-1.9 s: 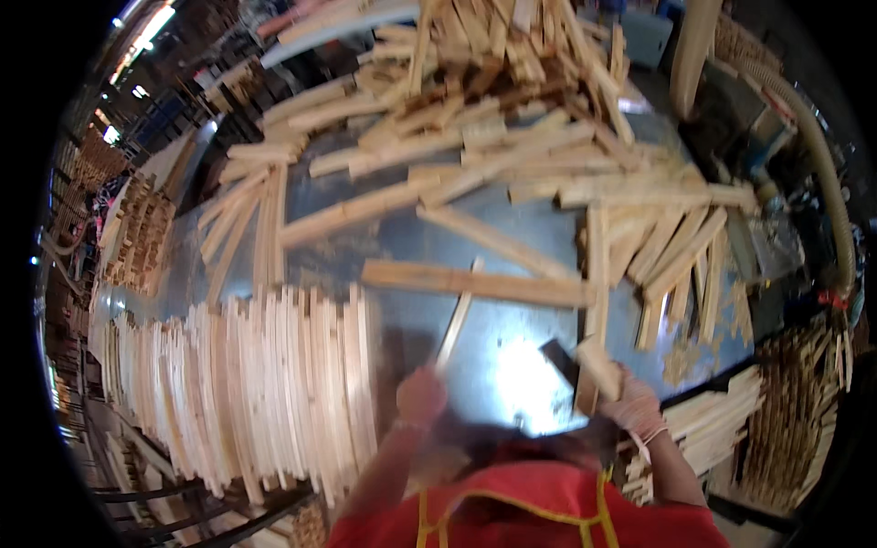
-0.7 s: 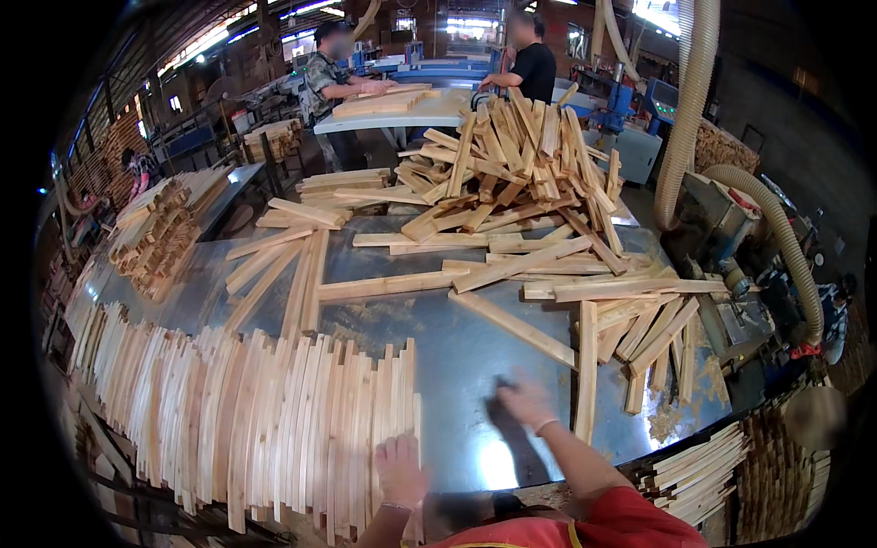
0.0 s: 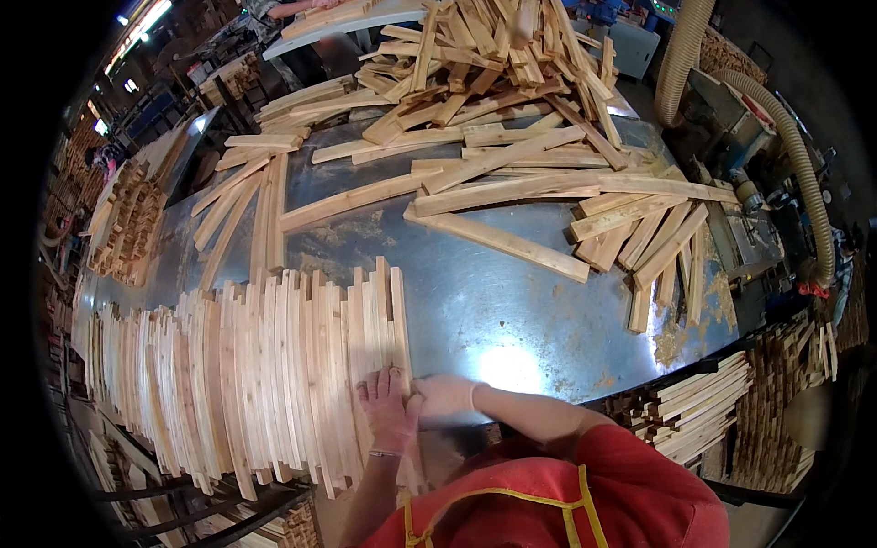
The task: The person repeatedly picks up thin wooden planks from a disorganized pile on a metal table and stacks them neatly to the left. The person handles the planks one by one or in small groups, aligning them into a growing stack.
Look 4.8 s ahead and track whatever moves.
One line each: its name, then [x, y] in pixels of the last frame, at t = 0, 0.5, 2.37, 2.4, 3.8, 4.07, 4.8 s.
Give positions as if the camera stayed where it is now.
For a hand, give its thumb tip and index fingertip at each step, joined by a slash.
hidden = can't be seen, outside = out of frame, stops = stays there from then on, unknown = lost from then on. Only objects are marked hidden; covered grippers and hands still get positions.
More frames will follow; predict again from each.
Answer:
knotty wooden plank: [507, 192] [417, 215] [438, 280] [444, 286] [426, 329] [426, 329] hidden
tan wooden plank: hidden hidden [526, 212] [526, 212] [514, 198] [515, 239] [425, 345]
left hand: [415, 398]/[395, 374] [411, 398]/[404, 377] [423, 400]/[405, 374] [424, 400]/[406, 373] [423, 404]/[408, 381] [455, 410]/[435, 380] [442, 428]/[419, 398]
right hand: [417, 409]/[421, 393] [507, 222]/[496, 187] [442, 299]/[456, 273] [441, 301]/[454, 276] [515, 234]/[514, 206] [531, 268]/[524, 237] [521, 337]/[527, 320]

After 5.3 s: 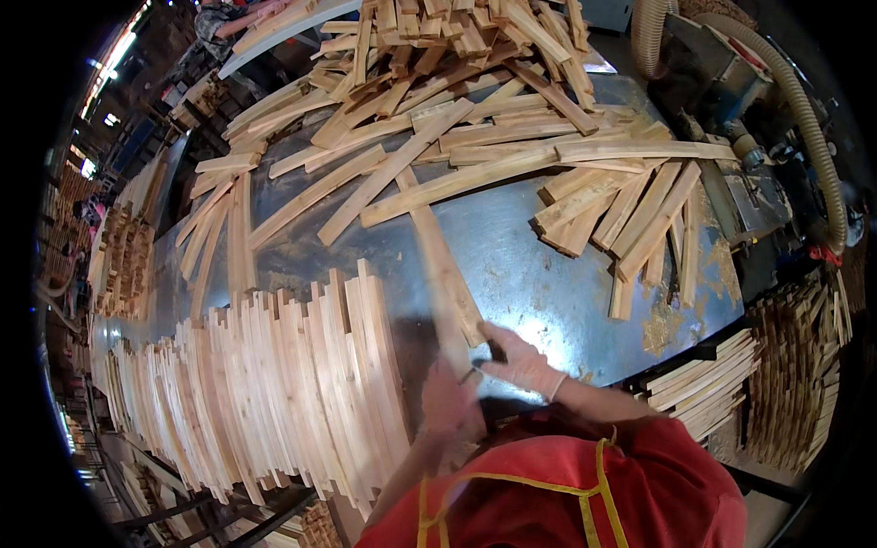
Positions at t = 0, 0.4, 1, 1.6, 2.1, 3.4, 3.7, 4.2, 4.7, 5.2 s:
long tan wooden plank: [441, 260] [441, 260] [441, 260] [441, 260] [441, 260] [409, 245] [404, 251] [498, 363] [433, 380] hidden
pale wooden plank: [449, 326] [412, 331] [399, 351] hidden hidden hidden hidden hidden hidden hidden
pair of pale wooden planks: hidden [521, 164] [482, 295] [413, 336] [413, 336] hidden hidden hidden hidden hidden
yellowish wooden plank: [459, 185] [459, 185] [459, 185] [459, 185] [399, 234] [714, 427] [704, 423] hidden hidden hidden
wide bundle of wooden planks: hidden hidden hidden hidden hidden hidden hidden hidden [379, 401] [415, 366]
left hand: [469, 376]/[441, 356] [424, 415]/[413, 404] [428, 415]/[405, 393] [434, 410]/[416, 385] [435, 408]/[416, 386] [455, 275]/[411, 264] [445, 283]/[410, 271] [498, 404]/[507, 383] [345, 492]/[334, 494] [420, 442]/[413, 438]
right hand: [485, 358]/[492, 315] [565, 173]/[559, 139] [484, 333]/[481, 326] [430, 261]/[429, 244] [488, 264]/[489, 250] [688, 431]/[691, 429] [696, 394]/[706, 401] [643, 355]/[641, 333] [441, 407]/[435, 389] [464, 319]/[474, 290]

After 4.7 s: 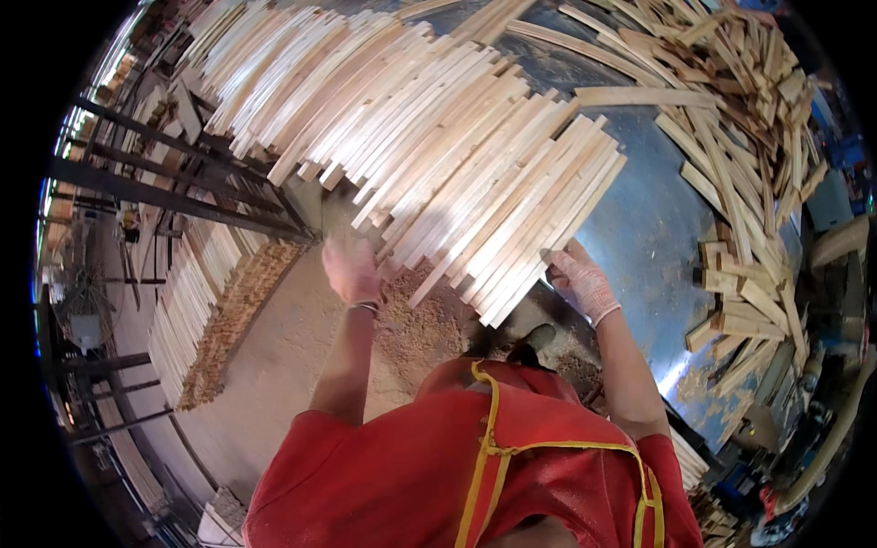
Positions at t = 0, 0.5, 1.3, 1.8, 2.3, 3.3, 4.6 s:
wide bundle of wooden planks: [504, 205] [567, 212] outside [429, 133] [401, 110] [422, 114] [422, 114]
pair of tan wooden planks: hidden hidden hidden hidden hidden [621, 165] [479, 139]
tan wooden plank: hidden hidden hidden hidden hidden [688, 215] [598, 160]
left hand: [370, 243]/[354, 238] [503, 265]/[487, 259] outside [356, 127]/[373, 113] [347, 113]/[344, 105] [568, 206]/[565, 192] [472, 204]/[474, 165]
right hand: [549, 258]/[550, 245] [626, 224]/[635, 220] [659, 45]/[665, 39] [488, 174]/[500, 143] [423, 128]/[440, 149] [581, 204]/[623, 201] [629, 195]/[627, 179]

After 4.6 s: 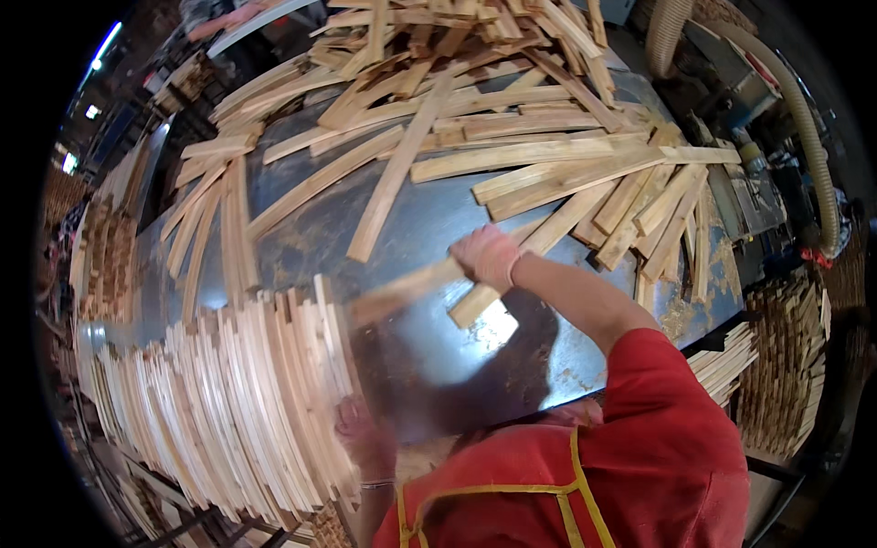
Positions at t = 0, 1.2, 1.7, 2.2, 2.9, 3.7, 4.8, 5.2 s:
tan wooden plank: [425, 279] [356, 376] hidden hidden hidden hidden hidden hidden
yellowish wooden plank: [537, 244] [489, 316] [489, 359] [432, 358] hidden hidden hidden hidden
broad pale wooden plank: hidden [621, 197] [565, 247] [461, 240] [566, 234] outside hidden hidden
pale wooden plank: hidden hidden hidden hidden hidden hidden [400, 355] [376, 379]
thin pale wooden plank: hidden hidden hidden hidden hidden hidden [473, 300] [418, 346]
left hand: [388, 418]/[357, 393] [384, 423]/[360, 403] [485, 384]/[460, 347] [457, 425]/[436, 407] [476, 320]/[464, 291] [449, 3]/outside [438, 435]/[429, 445] [437, 398]/[394, 385]
right hand: [477, 271]/[462, 258] [431, 380]/[406, 361] [558, 246]/[539, 231] [509, 294]/[496, 295] [536, 244]/[533, 241] outside [465, 330]/[477, 304] [410, 360]/[427, 350]

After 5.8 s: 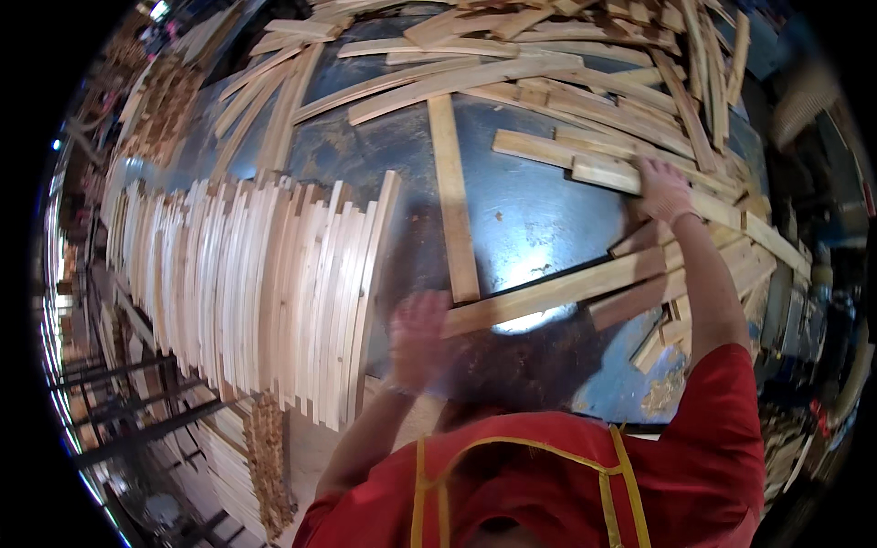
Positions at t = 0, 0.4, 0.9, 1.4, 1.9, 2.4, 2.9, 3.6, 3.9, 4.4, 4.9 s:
long yellowish wooden plank: [452, 199] [452, 199] [452, 199] [449, 205] [429, 226] [418, 249] [410, 284] [419, 260] [419, 260] hidden hidden
yellowish wooden plank: [551, 293] [499, 273] [409, 285] [390, 297] hidden hidden hidden hidden hidden hidden hidden
pale wooden plank: [651, 186] [596, 169] [442, 325] [401, 301] hidden hidden hidden hidden hidden hidden hidden
light wooden plank: hidden hidden [587, 173] [587, 173] [587, 173] [535, 192] [426, 328] hidden hidden hidden hidden
knotty wooden plank: hidden hidden hidden hidden hidden [659, 303] [659, 303] [657, 310] [573, 331] [421, 323] hidden
pale wooden plank: hidden hidden hidden hidden hidden hidden hidden hidden [695, 229] [536, 307] [467, 305]
left hand: [462, 342]/[443, 296] [441, 362]/[423, 331] [420, 380]/[403, 336] [396, 374]/[373, 344] [455, 329]/[427, 287] [417, 349]/[412, 304] [424, 391]/[397, 360] [500, 365]/[490, 316] [520, 365]/[524, 318] [418, 386]/[399, 362] [384, 413]/[395, 402]
right hand: [647, 196]/[639, 162] [628, 230]/[626, 197] [427, 306]/[440, 300] [446, 274]/[457, 235] [658, 205]/[666, 155] [626, 246]/[622, 199] [423, 355]/[435, 319] [580, 330]/[567, 297] [698, 237]/[701, 206] [535, 280]/[534, 280] [468, 294]/[490, 270]

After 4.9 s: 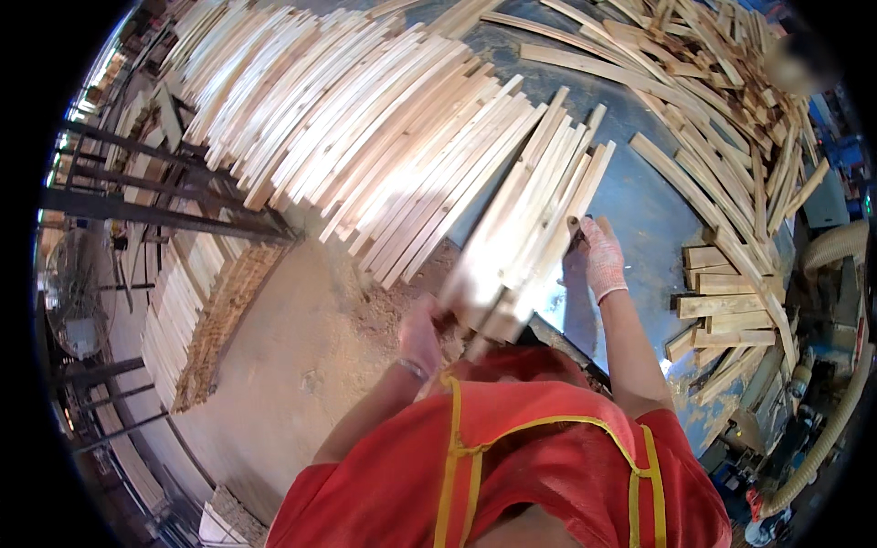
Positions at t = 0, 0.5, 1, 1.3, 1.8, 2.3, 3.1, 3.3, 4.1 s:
narrow bundle of wooden planks: [528, 226] [578, 221] [704, 115] [606, 215] [544, 222] [536, 159] [480, 109] [480, 109] hidden
mottled tan wooden plank: hidden hidden hidden hidden [632, 105] [632, 105] [592, 117] [623, 130] hidden
yellowish wooden plank: hidden hidden hidden hidden hidden hidden [699, 176] [699, 176] [678, 230]
left hand: [430, 297]/[438, 296] [546, 227]/[515, 206] [666, 102]/[622, 26] [559, 177]/[541, 127] [495, 223]/[489, 214] [492, 165]/[481, 139] [489, 225]/[502, 196] [475, 204]/[481, 177] [460, 203]/[471, 174]
right hand: [583, 219]/[593, 218] [585, 225]/[600, 222] [725, 132]/[734, 116] [626, 215]/[655, 177] [570, 260]/[577, 246] [528, 204]/[538, 195] [566, 143]/[578, 149] [596, 161]/[596, 156] [662, 243]/[664, 220]

